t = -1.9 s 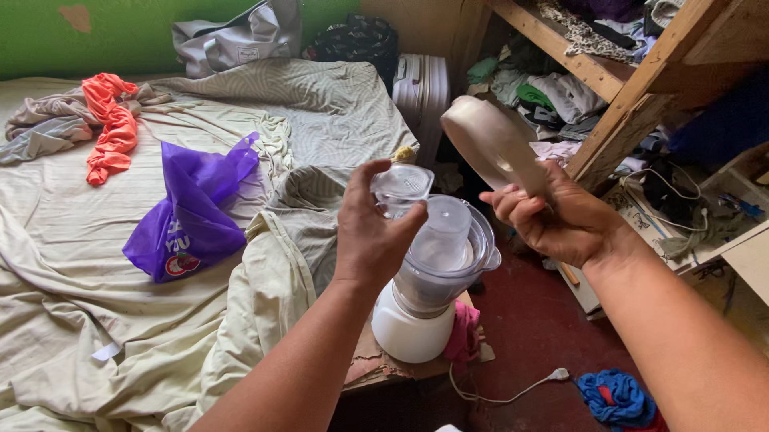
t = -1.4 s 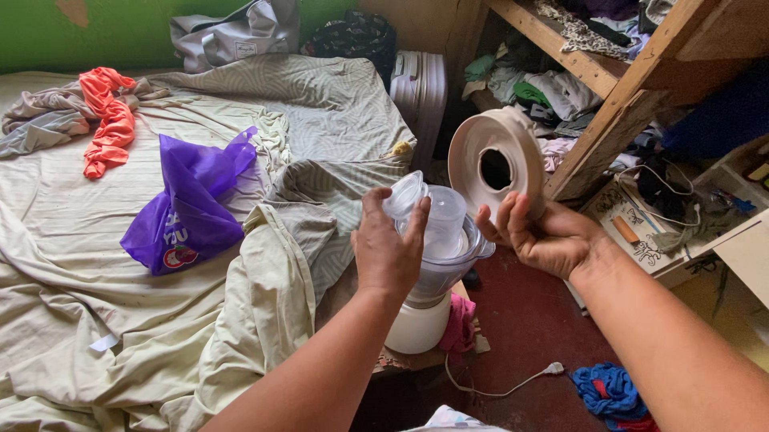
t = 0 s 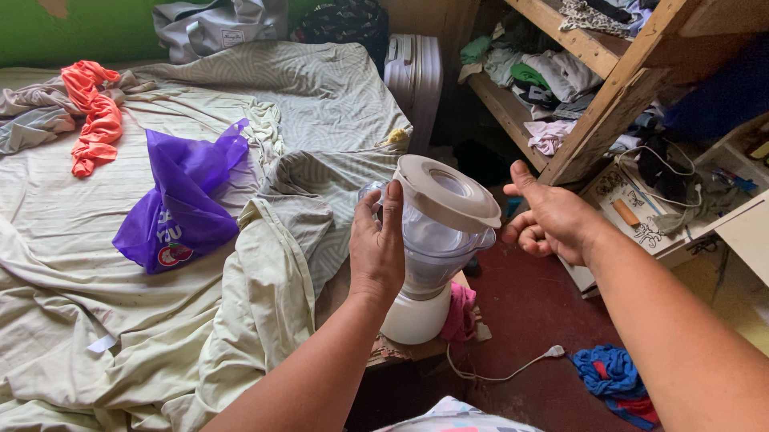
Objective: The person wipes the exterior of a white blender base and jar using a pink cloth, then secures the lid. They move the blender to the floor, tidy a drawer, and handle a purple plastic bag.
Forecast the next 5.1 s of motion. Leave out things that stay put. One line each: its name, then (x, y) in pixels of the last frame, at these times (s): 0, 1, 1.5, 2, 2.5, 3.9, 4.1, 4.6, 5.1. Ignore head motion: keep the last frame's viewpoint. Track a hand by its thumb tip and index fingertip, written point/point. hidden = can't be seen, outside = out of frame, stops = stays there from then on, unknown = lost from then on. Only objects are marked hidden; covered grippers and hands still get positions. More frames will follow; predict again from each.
white blender with clear jar: (424, 274) (424, 274) (424, 274) (424, 274) (421, 254) (431, 251) (433, 254) (430, 251) (427, 246)
beige blender lid: (447, 192) (447, 192) (447, 192) (447, 192) (447, 192) (469, 177) (472, 166) (463, 157) (438, 154)
left hand: (393, 187)/(378, 191) (354, 158)/(351, 165) (365, 163)/(367, 155) (382, 207)/(392, 160) (388, 205)/(403, 170) (389, 251)/(390, 238) (394, 250)/(396, 248) (375, 246)/(364, 253) (376, 250)/(376, 247)
right hand: (519, 162)/(509, 192) (471, 294)/(486, 211) (484, 258)/(523, 181) (479, 270)/(515, 190) (445, 279)/(456, 207) (447, 312)/(438, 261) (451, 311)/(439, 261) (459, 255)/(445, 252) (453, 237)/(437, 237)

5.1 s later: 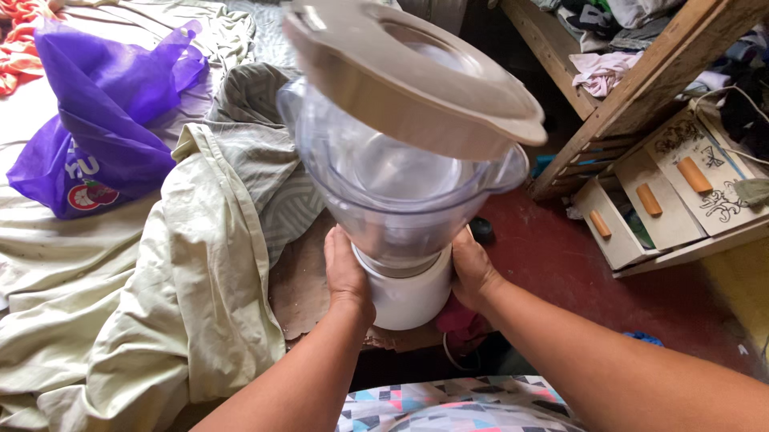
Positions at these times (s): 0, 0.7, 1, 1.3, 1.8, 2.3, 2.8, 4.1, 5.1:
white blender with clear jar: (402, 222) (553, 150) (759, 117) outside outside outside outside (693, 312) (725, 312)
beige blender lid: (417, 74) outside outside outside outside outside outside outside outside
white power cord with plug: (452, 354) (570, 342) (669, 342) (766, 334) outside (768, 306) (700, 294) (603, 350) (629, 359)
left hand: (336, 223)/(344, 218) (458, 132)/(449, 142) (642, 100)/(605, 117) outside/(748, 99) outside outside outside/(745, 164) (672, 273)/(650, 265) (701, 277)/(681, 276)
right hand: (443, 211)/(424, 209) (594, 158)/(555, 154) outside/(740, 133) outside outside outside outside (702, 328)/(691, 318) (742, 332)/(717, 325)

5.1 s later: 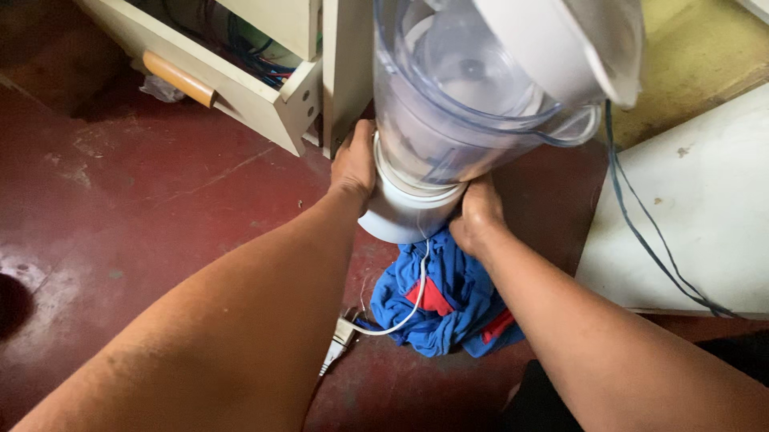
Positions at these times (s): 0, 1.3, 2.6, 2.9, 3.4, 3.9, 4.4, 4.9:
white blender with clear jar: hidden (303, 157) (199, 193) (289, 165) (330, 150) (311, 139) stops
beige blender lid: (571, 42) (537, 40) hidden hidden hidden hidden hidden hidden
white power cord with plug: (399, 322) (375, 311) (364, 249) (364, 249) (274, 292) (363, 243) (350, 183) (351, 108)
left hand: (367, 121)/(364, 131) (347, 118)/(345, 166) (367, 151)/(352, 130) (293, 295)/(272, 261) (248, 337)/(241, 325) (305, 233)/(306, 233) (368, 20)/(377, 50) outside/(388, 14)
right hand: (477, 156)/(453, 160) (410, 148)/(376, 162) (421, 96)/(387, 116) (430, 96)/(398, 123) (453, 94)/(424, 123) (416, 126)/(401, 142) (337, 157)/(335, 128) (371, 87)/(383, 46)

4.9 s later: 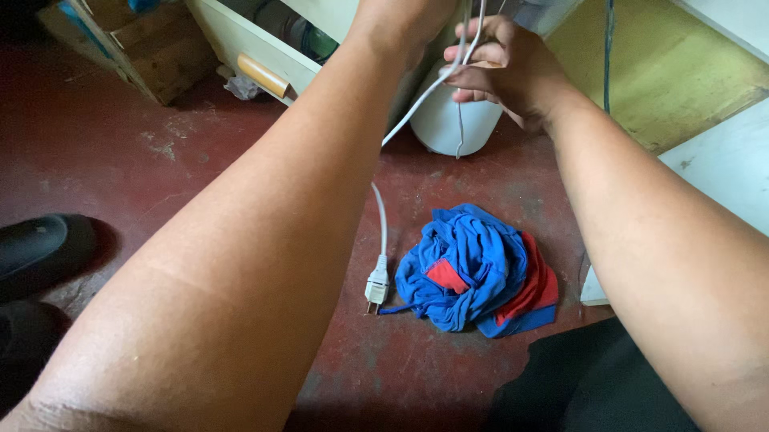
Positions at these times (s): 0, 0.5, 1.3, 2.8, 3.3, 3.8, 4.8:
white power cord with plug: (421, 98) (416, 126) (408, 188) (405, 183) (426, 175) (422, 167) (407, 129)
left hand: outside/(476, 11) (487, 16)/(475, 14) (433, 170)/(431, 146) (424, 146)/(416, 126) (421, 123)/(416, 138) (421, 141)/(422, 145) (374, 153)/(367, 157)
right hand: (453, 76)/(463, 42) (483, 27)/(482, 38) (454, 10)/(449, 18) (415, 174)/(422, 159) (445, 55)/(448, 40) (435, 107)/(451, 77) (437, 107)/(441, 88)

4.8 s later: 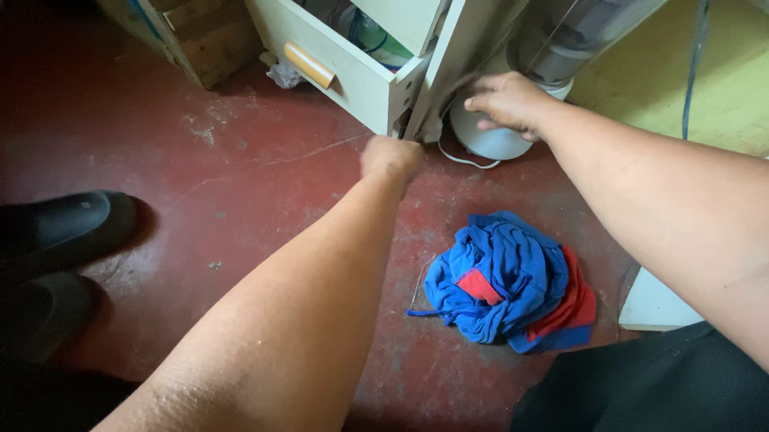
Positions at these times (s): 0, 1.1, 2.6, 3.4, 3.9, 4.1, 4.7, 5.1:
blue and red garment: (505, 282) (508, 252) (447, 278) (438, 270) (447, 223) (427, 223) (421, 225) (411, 245)
white drawer with orange handle: (322, 66) (325, 49) (349, 49) (334, 36) (353, 64) stops
small crumpled white rag: (284, 74) (284, 74) (284, 74) (284, 74) (284, 74) (312, 65) (317, 71) (346, 184)
left hand: (408, 149)/(399, 153) (393, 68)/(355, 55) (400, 56)/(333, 23) (392, 23)/(336, 22) (328, 72)/(318, 68) (332, 106)/(326, 87) (333, 123)/(311, 121) (351, 186)/(323, 194)
right hand: (474, 109)/(479, 89) (465, 255)/(481, 212) (422, 295)/(387, 268) (419, 300)/(384, 268) (406, 243)/(405, 192) (414, 280)/(402, 211) (418, 285)/(398, 227) (416, 282)/(402, 223)

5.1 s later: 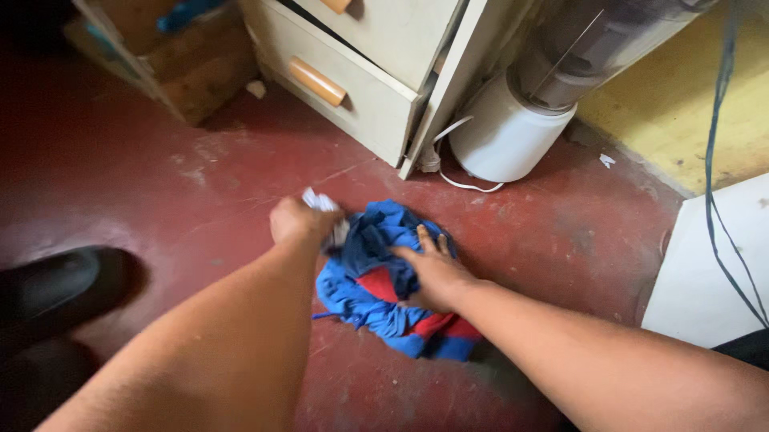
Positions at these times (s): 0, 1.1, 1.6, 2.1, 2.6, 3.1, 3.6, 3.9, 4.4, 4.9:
blue and red garment: (390, 282) (420, 248) (416, 265) hidden hidden hidden hidden hidden hidden hidden
small crumpled white rag: (326, 212) (323, 257) (321, 201) hidden hidden hidden hidden hidden hidden hidden
left hand: (338, 211)/(310, 220) (375, 220)/(347, 225) (381, 193)/(352, 136) unknown
right hand: (407, 311)/(392, 249) (455, 219)/(425, 198) (455, 241)/(422, 216) unknown

